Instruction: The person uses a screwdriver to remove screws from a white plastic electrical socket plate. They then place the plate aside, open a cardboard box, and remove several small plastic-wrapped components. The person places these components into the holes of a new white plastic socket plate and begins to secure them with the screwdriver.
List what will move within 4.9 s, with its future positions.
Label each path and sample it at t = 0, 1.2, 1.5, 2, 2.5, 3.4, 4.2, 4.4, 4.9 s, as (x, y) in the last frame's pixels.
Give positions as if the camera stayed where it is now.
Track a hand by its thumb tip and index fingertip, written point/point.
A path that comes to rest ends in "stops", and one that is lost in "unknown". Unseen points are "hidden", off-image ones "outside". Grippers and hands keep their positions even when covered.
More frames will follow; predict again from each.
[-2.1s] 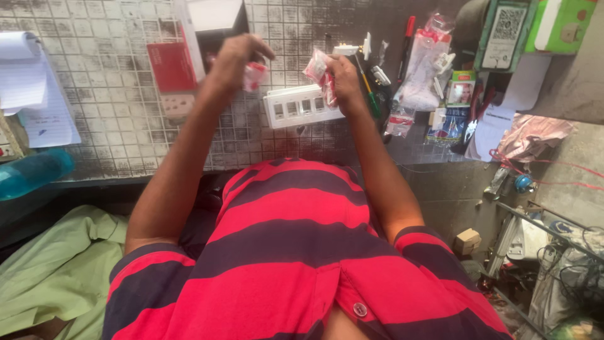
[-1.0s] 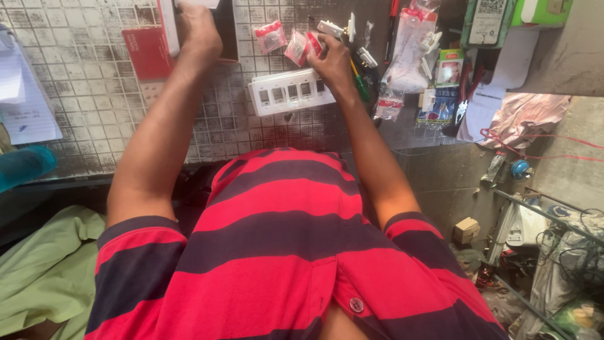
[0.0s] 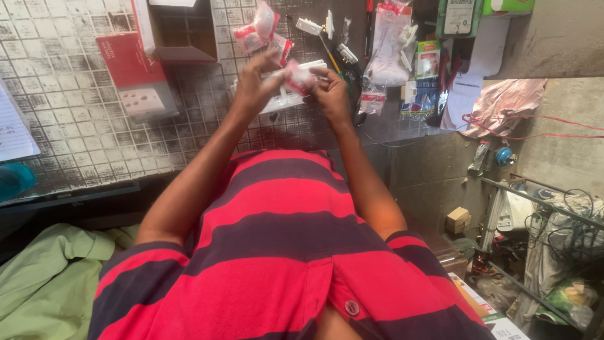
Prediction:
red and clear plastic packet: (299, 78) (276, 104) (278, 91) (285, 117) (303, 111) (294, 102) (284, 102) (318, 94) (289, 113)
small white switch module: hidden hidden hidden hidden hidden (283, 101) (263, 104) (251, 96) (279, 69)
left hand: (293, 71)/(282, 44) (273, 93)/(278, 92) (277, 94)/(270, 76) (277, 104)/(276, 100) (288, 102)/(284, 102) (274, 97)/(285, 90) (252, 71)/(273, 86) (241, 65)/(263, 74) (291, 49)/(298, 38)
right hand: (302, 78)/(306, 63) (289, 100)/(289, 100) (289, 96)/(288, 85) (286, 113)/(283, 100) (311, 92)/(299, 95) (292, 103)/(291, 88) (289, 102)/(295, 101) (324, 92)/(330, 70) (286, 105)/(286, 66)

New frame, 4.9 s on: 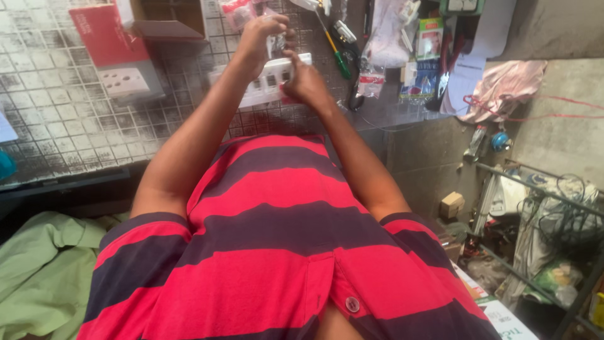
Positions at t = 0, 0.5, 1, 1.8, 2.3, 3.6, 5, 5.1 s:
red and clear plastic packet: (274, 25) (274, 25) (276, 25) (282, 51) (286, 74) (294, 55) (284, 47) (273, 40)
red and clear plastic packet: (286, 92) (320, 81) (325, 71) (328, 72) stops
small white switch module: (276, 43) (302, 28) stops
left hand: (287, 22)/(295, 11) (325, 12)/(315, 6) (276, 27)/(273, 10) (279, 57)/(274, 40) (281, 74)/(274, 72) (286, 44)/(280, 46) (281, 19)/(276, 23) (273, 15)/(268, 19)
right hand: (283, 83)/(282, 42) (321, 69)/(325, 52) (335, 52)/(343, 33) (291, 61)/(292, 60) (278, 82)/(278, 64) (305, 34)/(297, 32) (307, 39)/(304, 41) (317, 36)/(314, 38)

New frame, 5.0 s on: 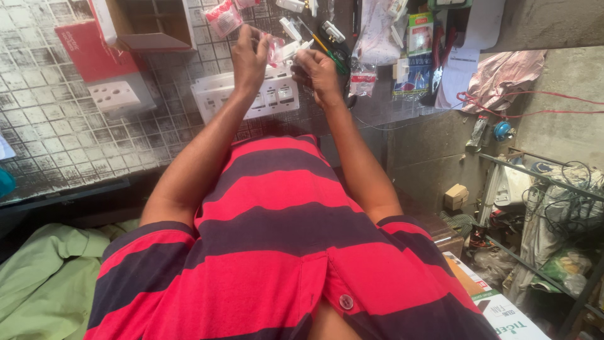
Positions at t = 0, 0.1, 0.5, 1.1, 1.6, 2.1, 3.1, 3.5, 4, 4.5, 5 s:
white plastic socket plate: (253, 94) (253, 94) (253, 94) (265, 87) (264, 91) (265, 99) (274, 93) (269, 93) (262, 94) (263, 82) (253, 84)
red and clear plastic packet: (275, 51) (263, 45) (275, 27) stops
small white switch module: (293, 50) (299, 47) (321, 71) (303, 92) (301, 89) (272, 129) (270, 137) (265, 139) (264, 131) (267, 123) (266, 122)
left hand: (270, 23)/(265, 27) (261, 19)/(256, 24) (253, 80)/(241, 52) (257, 106)/(240, 84) (241, 78)/(253, 69) (245, 95)/(253, 82) (257, 80)/(267, 68) (250, 85)/(259, 69) (240, 82)/(246, 63) (266, 120)/(238, 55) (262, 108)/(242, 68)
right hand: (297, 42)/(295, 44) (307, 39)/(304, 40) (322, 55)/(315, 54) (304, 102)/(302, 80) (311, 103)/(310, 86) (286, 132)/(285, 120) (276, 131)/(256, 130) (281, 146)/(282, 121) (278, 139)/(291, 95) (281, 130)/(292, 82) (269, 136)/(275, 90)

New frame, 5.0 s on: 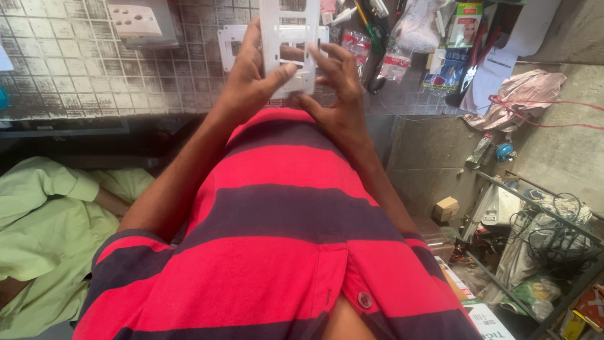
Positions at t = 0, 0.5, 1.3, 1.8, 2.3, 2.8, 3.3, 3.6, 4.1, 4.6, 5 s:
white plastic socket plate: (290, 40) (281, 15) (291, 11) (289, 8) (211, 30) (249, 34) (254, 37) (256, 39) (250, 44) stops
green and yellow screwdriver: (368, 26) (368, 26) (368, 26) (368, 26) (368, 26) (368, 26) (368, 26) (368, 26) (361, 3) (354, 23) (317, 43)
small white switch module: (294, 83) (299, 74) (306, 23) outside outside (258, 7) (286, 27) (287, 26) (305, 27) (295, 2) (294, 1)
left hand: (294, 67)/(280, 21) (276, 45)/(276, 25) (295, 71)/(299, 58) (290, 11)/outside outside (268, 10)/outside (279, 41)/(267, 6) (283, 33)/outside (310, 23)/(314, 24) (296, 3)/(301, 1) (306, 15)/(305, 17)
right hand: (294, 99)/(312, 49) (305, 86)/(309, 63) (288, 44)/(337, 1) (308, 3)/outside (581, 235)/outside (343, 26)/(346, 11) (338, 29)/(346, 11) (329, 26)/(338, 12) (351, 14)/(355, 12) (351, 35)/(352, 17) (320, 55)/(322, 41)

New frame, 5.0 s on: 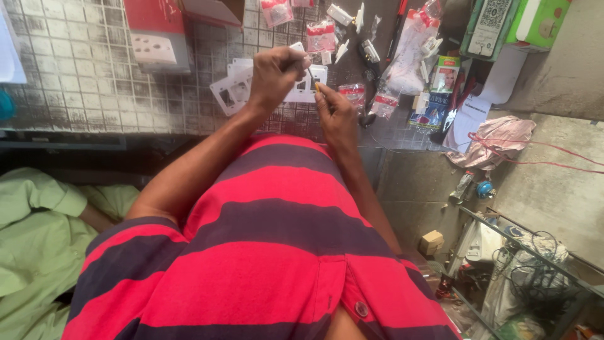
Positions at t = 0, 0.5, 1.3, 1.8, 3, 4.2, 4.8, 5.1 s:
green and yellow screwdriver: (317, 87) (339, 98) (353, 104) (347, 97) (378, 83) (370, 57) (353, 91) (352, 85)
small white switch module: (298, 51) (325, 93) (341, 87) (328, 79) hidden (349, 59) (345, 62) (345, 71)
left hand: (308, 63)/(307, 64) (326, 92)/(327, 91) (345, 80)/(340, 93) (332, 77)/(332, 85) (352, 67)/(351, 77) (350, 55)/(349, 51) (345, 67)/(344, 63) (347, 79)/(346, 77)
right hand: (318, 96)/(320, 85) (322, 100)/(321, 96) (344, 97)/(350, 106) (340, 95)/(346, 98) (363, 81)/(368, 74) (359, 54)/(352, 62) (351, 97)/(351, 80) (361, 88)/(359, 78)

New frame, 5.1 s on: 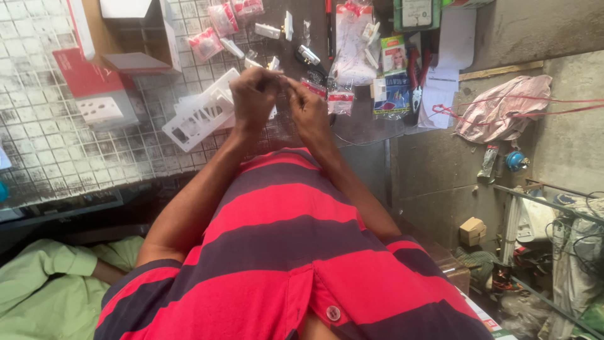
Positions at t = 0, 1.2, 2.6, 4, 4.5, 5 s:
green and yellow screwdriver: (289, 85) (298, 106) (253, 47) (283, 94) (303, 97) (287, 114)
small white switch module: (276, 74) (289, 94) hidden (272, 84) (290, 89) (271, 83)
left hand: (280, 81)/(279, 79) (285, 83)/(286, 94) (225, 31)/(221, 28) (273, 84)/(273, 82) (280, 89)/(284, 89) (275, 69)/(276, 80)
right hand: (297, 85)/(294, 76) (288, 100)/(293, 103) (245, 48)/(241, 34) (285, 98)/(281, 90) (281, 99)/(280, 94) (278, 107)/(284, 108)

